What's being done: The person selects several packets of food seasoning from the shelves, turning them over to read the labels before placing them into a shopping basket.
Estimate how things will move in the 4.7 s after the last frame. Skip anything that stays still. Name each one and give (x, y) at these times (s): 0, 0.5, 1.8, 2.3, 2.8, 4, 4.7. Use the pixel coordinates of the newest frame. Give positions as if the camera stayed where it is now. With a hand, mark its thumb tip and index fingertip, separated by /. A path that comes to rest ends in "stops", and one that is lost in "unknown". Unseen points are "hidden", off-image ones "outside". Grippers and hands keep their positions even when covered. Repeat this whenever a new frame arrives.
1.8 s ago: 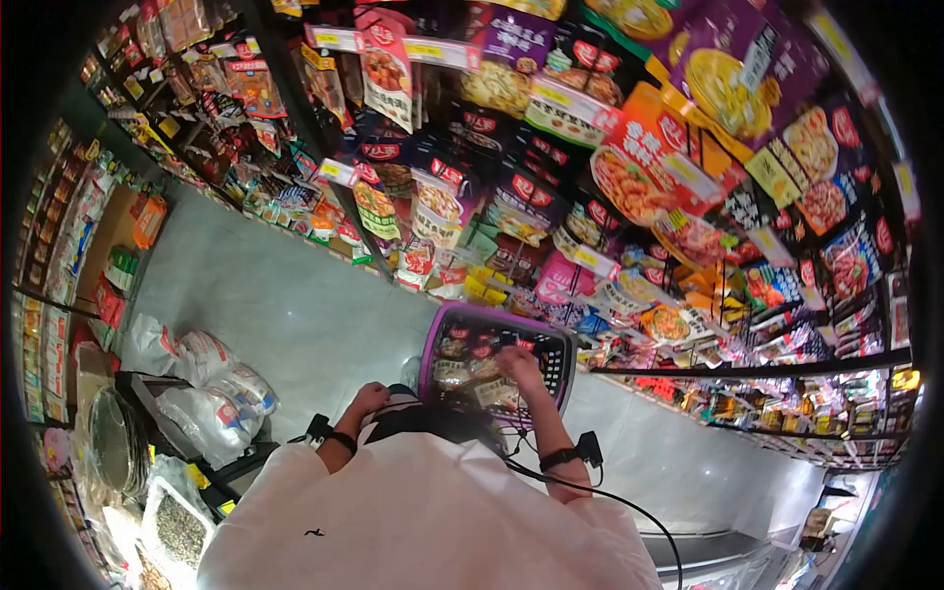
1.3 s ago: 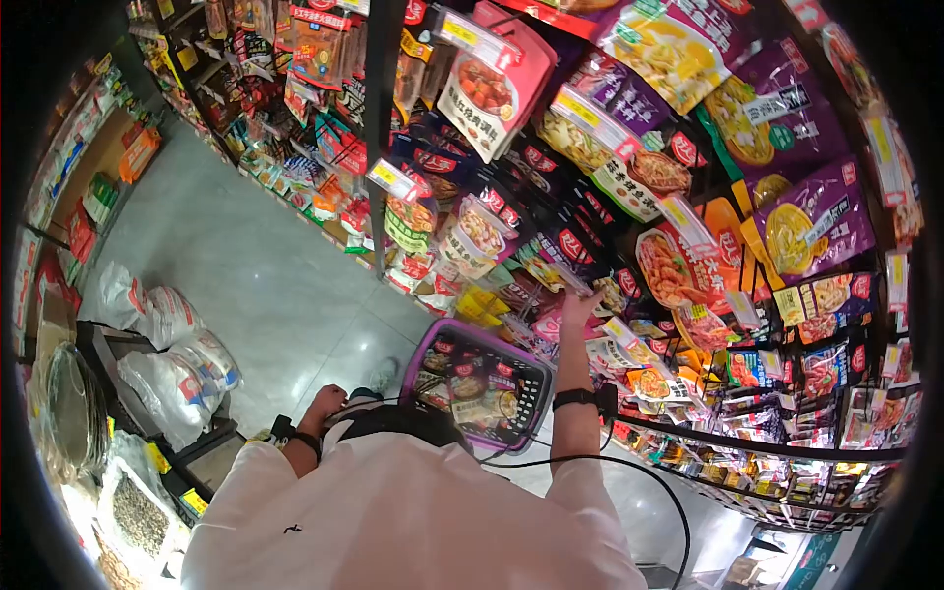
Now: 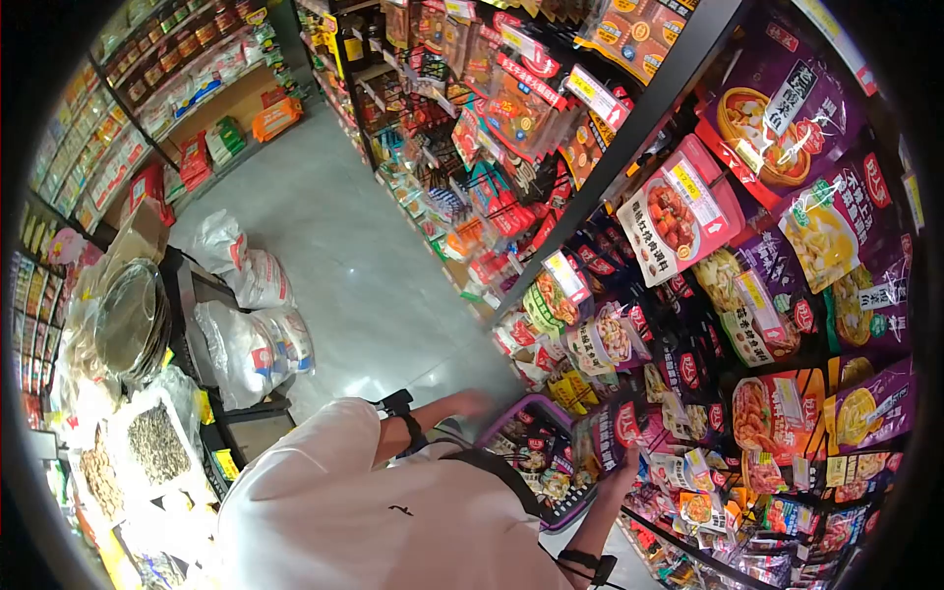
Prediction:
dark purple pickled fish seasoning packet: (605, 437) (564, 454) (608, 528) (576, 492) (525, 473) (536, 467) (519, 444)
left hand: (488, 412)/(487, 412) (534, 477)/(552, 436) outside/(600, 582) (577, 589)/(583, 572) (582, 577)/outside (562, 511)/(559, 508) (452, 495)/(449, 491)
right hand: (635, 445)/(631, 433) (609, 472)/(607, 453) outside outside/(616, 580) outside/(612, 581) outside (624, 551)/(620, 544)

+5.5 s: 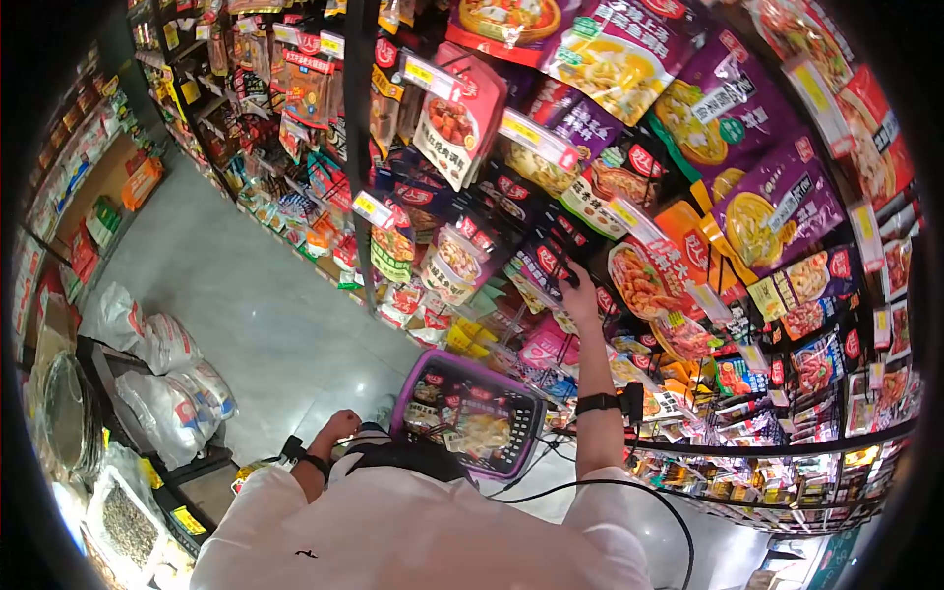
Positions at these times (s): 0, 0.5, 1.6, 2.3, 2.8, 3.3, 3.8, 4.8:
dark purple pickled fish seasoning packet: (543, 267) (544, 275) (470, 364) (463, 413) (484, 408) (409, 400) (437, 400) (442, 404)
left hand: (358, 420)/(359, 425) (321, 426)/(321, 428) (366, 393)/(366, 386) (446, 392)/(448, 390) (481, 409)/(486, 409) (494, 463)/(514, 481) (480, 444)/(488, 448) (390, 474)/(383, 473)
right hand: (564, 282)/(571, 264) (564, 275)/(567, 263) (491, 353)/(489, 346) (508, 397)/(505, 385) (519, 447)/(508, 447) (521, 546)/(508, 528) (538, 539)/(539, 524) (529, 507)/(529, 492)

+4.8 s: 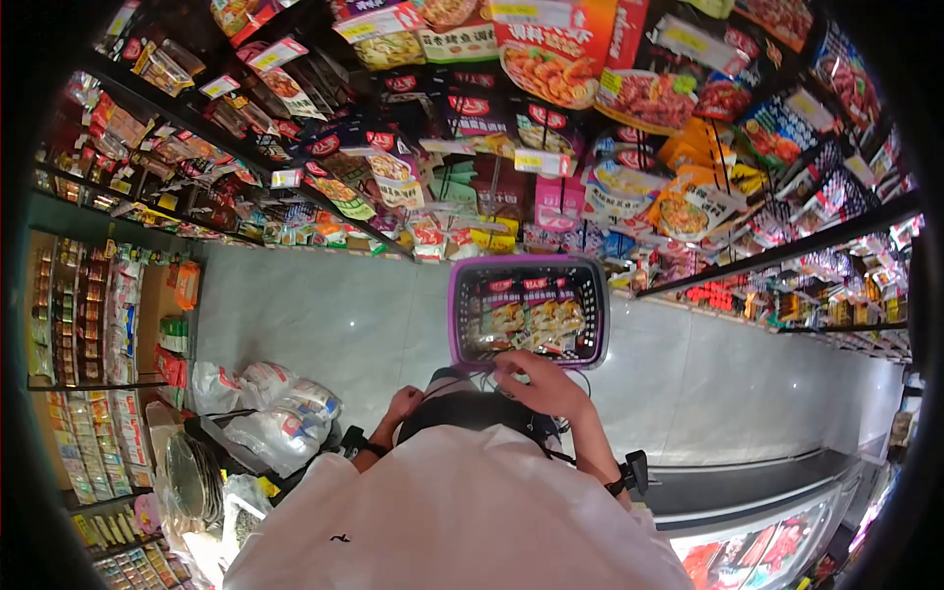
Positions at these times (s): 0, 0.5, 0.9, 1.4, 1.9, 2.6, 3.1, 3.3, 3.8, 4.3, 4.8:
dark purple pickled fish seasoning packet: (472, 122) (472, 122) (472, 122) (476, 123) (487, 195) (470, 190) (489, 205) (487, 218) (451, 321) (440, 311) (457, 328)
left hand: (421, 393)/(421, 396) (410, 355)/(414, 357) (388, 361)/(394, 363) (365, 361)/(371, 364) (373, 333)/(378, 337) (358, 343)/(363, 347) (364, 350)/(367, 351) (358, 335)/(363, 337) (385, 315)/(391, 285) (414, 305)/(418, 304) (448, 326)/(449, 324)
right hand: (501, 380)/(500, 361) (452, 260)/(453, 248) (458, 105)/(455, 92) (472, 106)/(475, 97) (480, 144)/(474, 139) (449, 137)/(433, 145) (477, 159)/(463, 170) (465, 185)/(462, 191) (412, 288)/(414, 275) (473, 325)/(476, 320) (555, 415)/(554, 417)

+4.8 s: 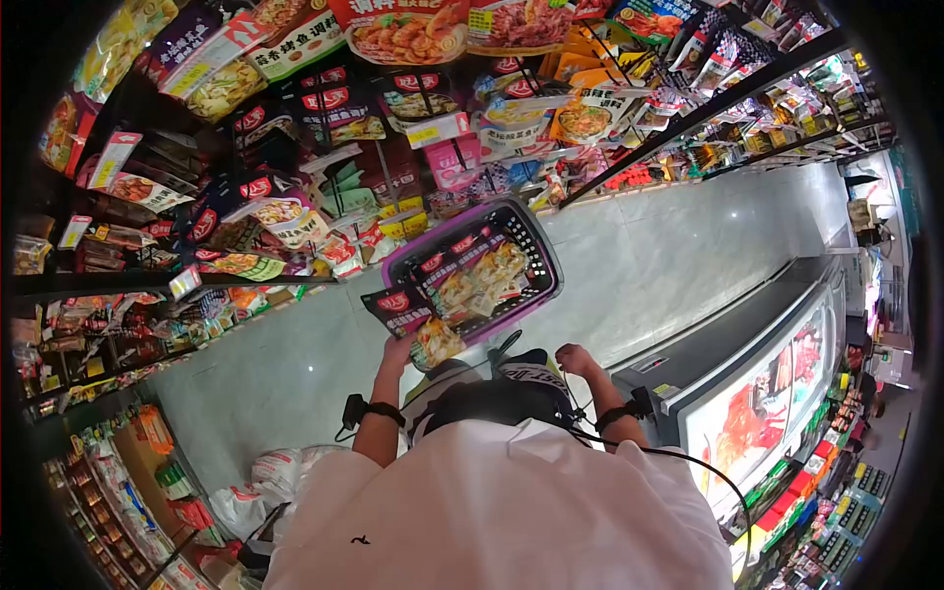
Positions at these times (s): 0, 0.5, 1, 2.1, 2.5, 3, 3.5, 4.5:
dark purple pickled fish seasoning packet: (416, 324) (438, 295) (438, 295) (438, 295) (438, 295) (438, 295) (438, 295) hidden
dark purple pickled fish seasoning packet: (336, 118) (336, 118) (336, 118) (336, 118) (340, 115) (368, 167) (399, 183) (425, 293)
left hand: (415, 332)/(414, 329) (394, 346)/(391, 344) (431, 418)/(436, 420) (357, 404)/(363, 402) (364, 422)/(365, 422) (332, 389)/(337, 387) (347, 393)/(352, 392) (390, 341)/(391, 322)
right hand: (556, 357)/(555, 359) (583, 339)/(581, 341) (544, 318)/(545, 322) (328, 94)/(323, 75) (333, 103)/(333, 96) (352, 139)/(348, 131) (366, 178)/(363, 172) (405, 260)/(404, 245)

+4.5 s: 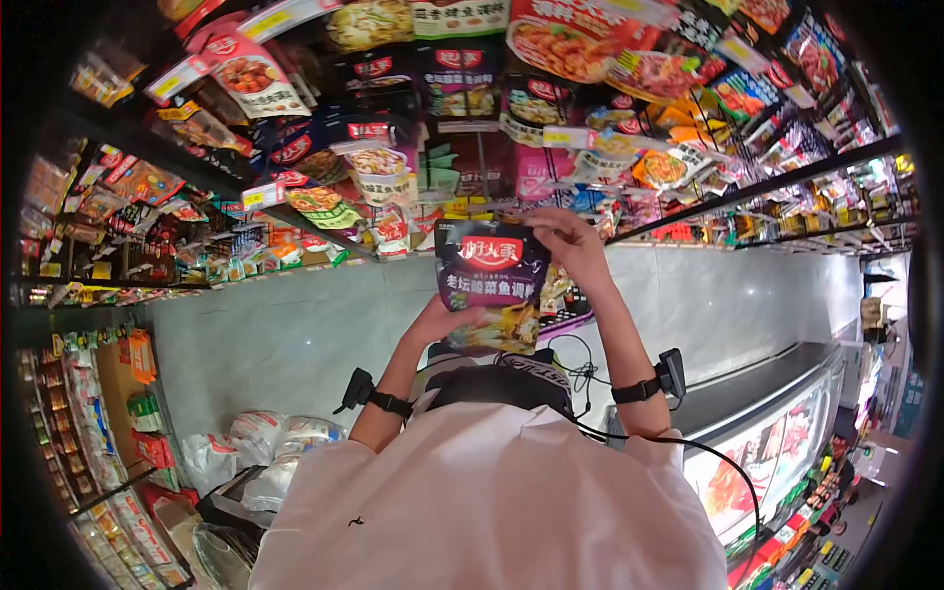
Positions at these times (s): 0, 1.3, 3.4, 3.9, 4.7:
purple and cream seasoning pouch: (379, 165) (379, 165) (400, 191) (443, 320) (478, 314)
left hand: (481, 313)/(484, 295) (470, 391)/(472, 397) (365, 401)/(367, 401) (405, 352)/(391, 320) (485, 318)/(483, 316)
right hand: (538, 236)/(537, 223) (611, 329)/(604, 330) (397, 172)/(396, 175) (452, 287)/(450, 288) (513, 351)/(505, 340)

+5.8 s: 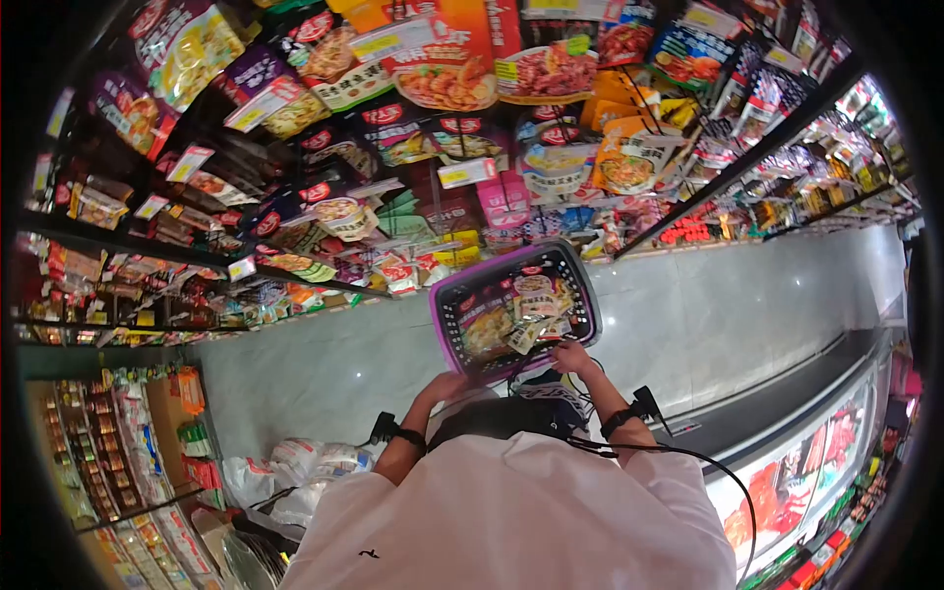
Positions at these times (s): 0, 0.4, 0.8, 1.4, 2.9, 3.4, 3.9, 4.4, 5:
purple and cream seasoning pouch: (339, 214) (339, 214) (339, 214) (335, 224) (421, 314) (482, 318) (520, 329) (541, 325) (506, 314)
left hand: (468, 376)/(466, 385) (414, 396)/(419, 404) (370, 401)/(376, 403) (348, 431)/(355, 436) (352, 335)/(366, 314) (426, 340)/(441, 315) (400, 338)/(412, 336) (414, 445)/(418, 441) (404, 426)/(407, 429)
right hand: (551, 349)/(550, 354) (477, 315)/(478, 319) (376, 245)/(381, 233) (334, 229)/(339, 226) (439, 384)/(460, 343) (538, 371)/(531, 362) (548, 340)/(550, 346) (554, 334)/(555, 339) (497, 365)/(502, 369)

